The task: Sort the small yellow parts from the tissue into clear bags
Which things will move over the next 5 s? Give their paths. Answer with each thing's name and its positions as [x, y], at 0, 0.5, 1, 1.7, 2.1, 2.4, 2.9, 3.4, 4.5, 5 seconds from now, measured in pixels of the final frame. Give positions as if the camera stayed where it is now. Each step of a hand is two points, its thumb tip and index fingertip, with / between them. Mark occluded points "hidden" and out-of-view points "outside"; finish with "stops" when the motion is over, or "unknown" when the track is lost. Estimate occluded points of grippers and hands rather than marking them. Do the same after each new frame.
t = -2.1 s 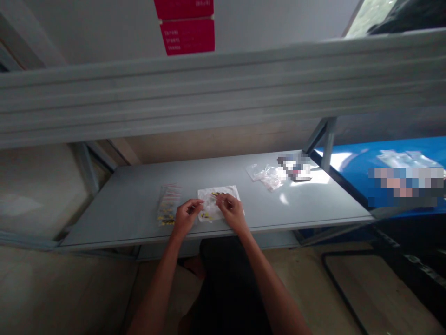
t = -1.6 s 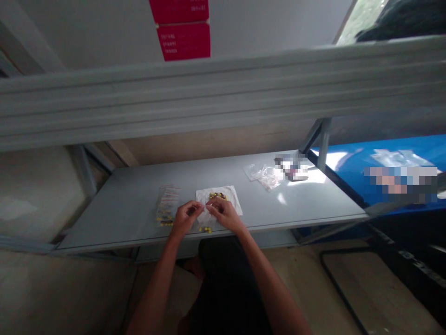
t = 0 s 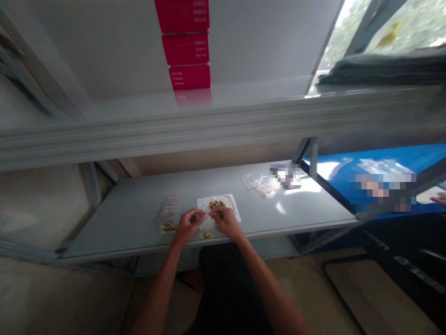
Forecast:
small clear zip bag: [208, 226] [204, 229] [206, 224] [172, 220] stops
small clear zip bag: hidden hidden hidden hidden hidden [247, 192] [245, 190] [211, 205] [205, 219] [205, 223]
left hand: [205, 216]/[205, 216] [206, 216]/[205, 217] [202, 214]/[201, 216] [173, 205]/[173, 207] [172, 209]/[172, 210] [169, 207]/[167, 202] [200, 211]/[205, 207] [211, 206]/[215, 202] [203, 219]/[198, 214] [206, 222]/[203, 216]
right hand: [210, 213]/[211, 217] [209, 216]/[208, 220] [211, 212]/[212, 218] [224, 203]/[223, 209] [250, 192]/[247, 183] [246, 192]/[242, 189] [247, 192]/[245, 191] [213, 212]/[207, 205] [214, 213]/[210, 215] [208, 219]/[206, 214]

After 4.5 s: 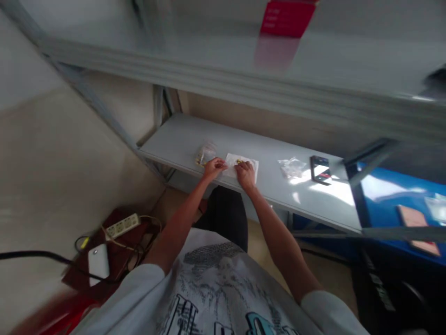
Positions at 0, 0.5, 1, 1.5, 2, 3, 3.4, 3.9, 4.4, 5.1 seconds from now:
left hand: [228, 168]/[226, 163] [230, 171]/[229, 166] [231, 171]/[231, 168] [229, 166]/[229, 164] [228, 165]/[229, 161] [230, 166]/[231, 162] [229, 164]/[229, 161] [224, 159]/[225, 158] [227, 161]/[228, 158] [230, 164]/[231, 161]
right hand: [238, 168]/[234, 169] [232, 169]/[231, 166] [232, 171]/[230, 172] [237, 169]/[234, 166] [243, 169]/[238, 167] [233, 164]/[230, 163] [232, 164]/[228, 162] [244, 164]/[242, 162] [243, 168]/[240, 168] [235, 165]/[235, 168]

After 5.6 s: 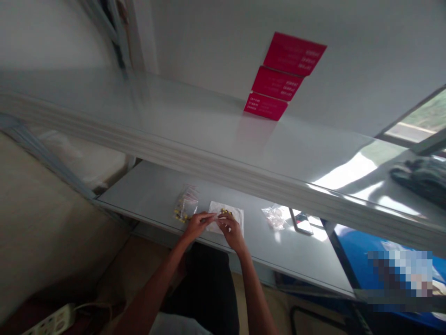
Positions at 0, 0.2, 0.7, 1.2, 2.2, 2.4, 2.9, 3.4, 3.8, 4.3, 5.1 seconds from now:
left hand: [215, 219]/[217, 215] [211, 216]/[211, 206] [213, 218]/[214, 211] [215, 220]/[217, 215] [213, 217]/[215, 212] [213, 217]/[215, 212] [210, 214]/[211, 207] [211, 216]/[213, 208] [212, 216]/[213, 210] [212, 217]/[214, 211] [213, 218]/[214, 214]
right hand: [221, 221]/[217, 221] [230, 219]/[227, 218] [230, 222]/[226, 217] [220, 220]/[219, 220] [224, 211]/[221, 209] [219, 216]/[217, 212] [229, 209]/[225, 207] [226, 210]/[222, 208] [226, 213]/[221, 212] [226, 220]/[221, 220] [216, 220]/[213, 223]

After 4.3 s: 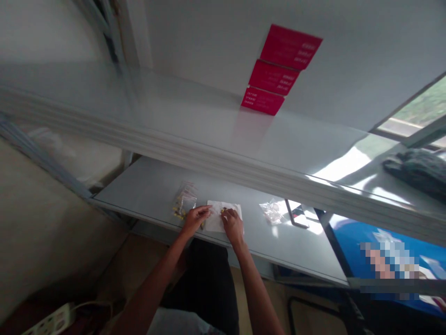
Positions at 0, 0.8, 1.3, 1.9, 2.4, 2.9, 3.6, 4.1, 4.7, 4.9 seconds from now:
small clear zip bag: [208, 218] [212, 223] [212, 221] [213, 223] [211, 226] [211, 229] [210, 227] [210, 230] stops
left hand: [211, 213]/[212, 207] [212, 214]/[213, 210] [211, 212]/[209, 210] [211, 214]/[209, 213] [212, 215]/[210, 215] stops
right hand: [224, 215]/[220, 216] [215, 216]/[212, 218] [217, 217]/[211, 213] [214, 216]/[214, 215] [215, 215]/[213, 217] [216, 217]/[214, 220] [215, 216]/[213, 218] [215, 217]/[213, 222] stops

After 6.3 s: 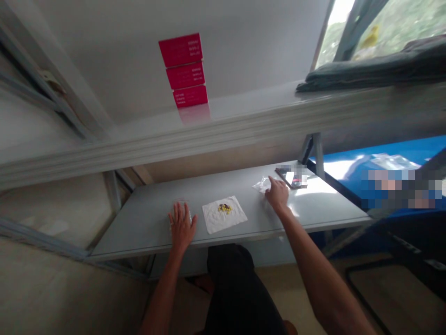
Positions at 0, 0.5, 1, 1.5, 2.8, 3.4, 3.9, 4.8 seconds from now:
small clear zip bag: [264, 185] [230, 191] [194, 213] [209, 212] [205, 213] [210, 215] [207, 217] [213, 222]
left hand: [196, 216]/[187, 204] [203, 215]/[197, 206] [197, 211]/[196, 213] [205, 213]/[202, 207] [200, 210]/[197, 202] [208, 214]/[207, 207] [201, 210]/[202, 209] [212, 217]/[213, 212]
right hand: [269, 187]/[268, 178] [237, 194]/[233, 195] [225, 204]/[221, 201] [224, 205]/[220, 204] [224, 207]/[218, 205] [215, 212]/[212, 213] [233, 206]/[228, 204] [215, 220]/[211, 218]

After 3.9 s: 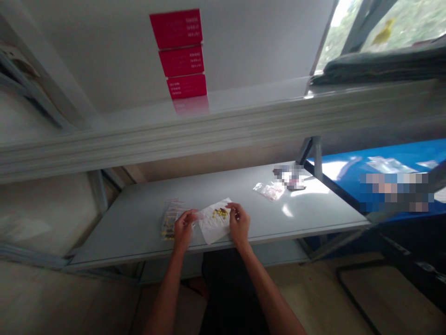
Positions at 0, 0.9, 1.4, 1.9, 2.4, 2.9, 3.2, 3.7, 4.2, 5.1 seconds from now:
small clear zip bag: [202, 221] [209, 226] [205, 221] [208, 226] [204, 225] [206, 225] [209, 228] [207, 226] [210, 228] [207, 229]
left hand: [196, 214]/[197, 212] [208, 221]/[209, 216] [200, 215]/[199, 210] [207, 220]/[207, 217] [200, 216]/[198, 213] [203, 218]/[202, 215] [209, 222]/[208, 217] [203, 217]/[204, 214] [209, 221]/[209, 217] [204, 218]/[203, 220]
right hand: [231, 210]/[225, 207] [212, 225]/[207, 223] [216, 218]/[212, 220] [212, 223]/[207, 220] [217, 221]/[209, 215] [217, 219]/[212, 216] [212, 222]/[211, 220] [221, 220]/[214, 212] [215, 220]/[212, 219] [210, 216]/[209, 221]

